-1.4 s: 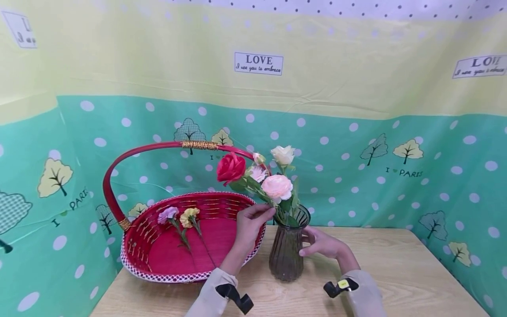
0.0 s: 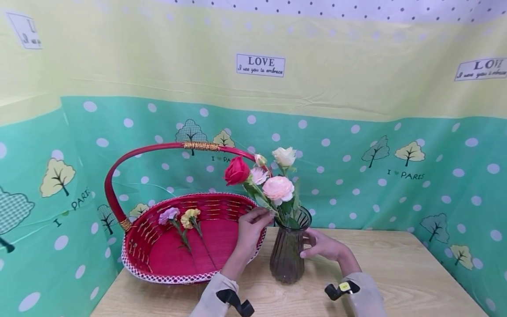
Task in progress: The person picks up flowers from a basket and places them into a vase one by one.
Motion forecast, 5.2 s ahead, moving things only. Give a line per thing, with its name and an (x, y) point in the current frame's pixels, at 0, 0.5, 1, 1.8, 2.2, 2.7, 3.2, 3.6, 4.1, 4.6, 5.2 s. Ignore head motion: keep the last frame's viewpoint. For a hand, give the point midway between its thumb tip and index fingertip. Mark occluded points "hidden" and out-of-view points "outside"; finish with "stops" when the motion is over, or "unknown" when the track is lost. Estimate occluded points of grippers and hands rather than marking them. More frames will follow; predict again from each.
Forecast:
red rose: (238, 173) (239, 174) (240, 178) (243, 181) (245, 182) stops
left hand: (271, 214) (270, 216) (269, 215) (267, 213) (265, 213) (259, 211) (250, 209) (233, 203) (213, 205) (202, 223) (198, 236)

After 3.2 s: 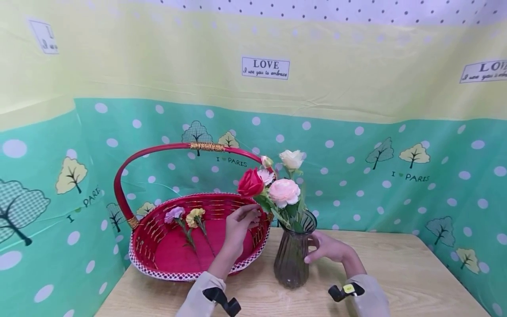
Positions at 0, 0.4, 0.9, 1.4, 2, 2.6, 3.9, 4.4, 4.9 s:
yellow carnation: (196, 218) (196, 218) (196, 218) (196, 218) (196, 218) (197, 215) (200, 215) (203, 212) (206, 208)
left hand: (254, 209) (238, 203) (217, 204) (207, 222) (203, 235) (203, 238) (209, 240) (212, 240) (215, 239)

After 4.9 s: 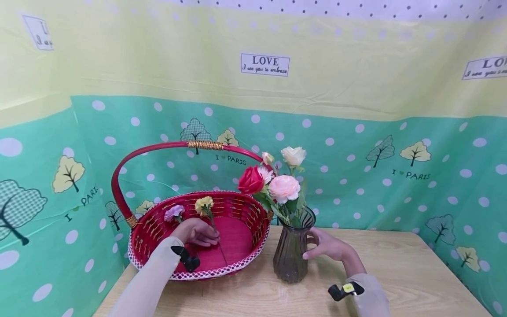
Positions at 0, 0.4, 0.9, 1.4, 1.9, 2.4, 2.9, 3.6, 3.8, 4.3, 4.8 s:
yellow carnation: (205, 207) (208, 204) (212, 199) (216, 196) (224, 197) (226, 193) (226, 185) (226, 177) (223, 173) (221, 169) (215, 163)
left hand: (215, 238) (216, 237) (219, 235) (220, 236) (221, 235) (219, 234) (216, 227) (219, 219) (219, 217) (221, 218) (224, 215)

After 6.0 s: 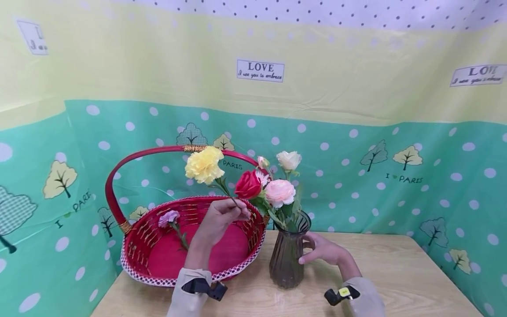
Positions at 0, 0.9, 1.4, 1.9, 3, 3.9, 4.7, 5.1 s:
yellow carnation: (205, 166) (233, 162) (231, 151) (236, 152) (247, 159) (261, 162) stops
left hand: (240, 210) (261, 200) (259, 194) (261, 195) (272, 205) (275, 208) stops

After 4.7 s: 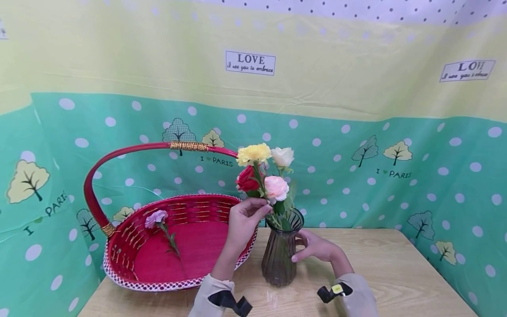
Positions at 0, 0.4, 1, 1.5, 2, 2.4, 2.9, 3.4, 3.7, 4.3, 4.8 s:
yellow carnation: (254, 157) (256, 157) (256, 159) (255, 159) (254, 158) (264, 160) (261, 165) (260, 168) (263, 170) (255, 166) (256, 167)

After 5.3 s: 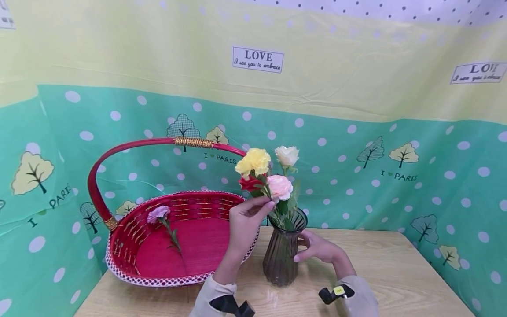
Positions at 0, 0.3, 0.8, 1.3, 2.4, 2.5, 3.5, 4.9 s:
yellow carnation: (253, 164) (258, 165) (268, 168) (267, 170) (273, 177) (272, 177) (281, 183) (297, 189)
left hand: (270, 202) (271, 203) (274, 207) (274, 208) (275, 213) (275, 213) (284, 216) (290, 220)

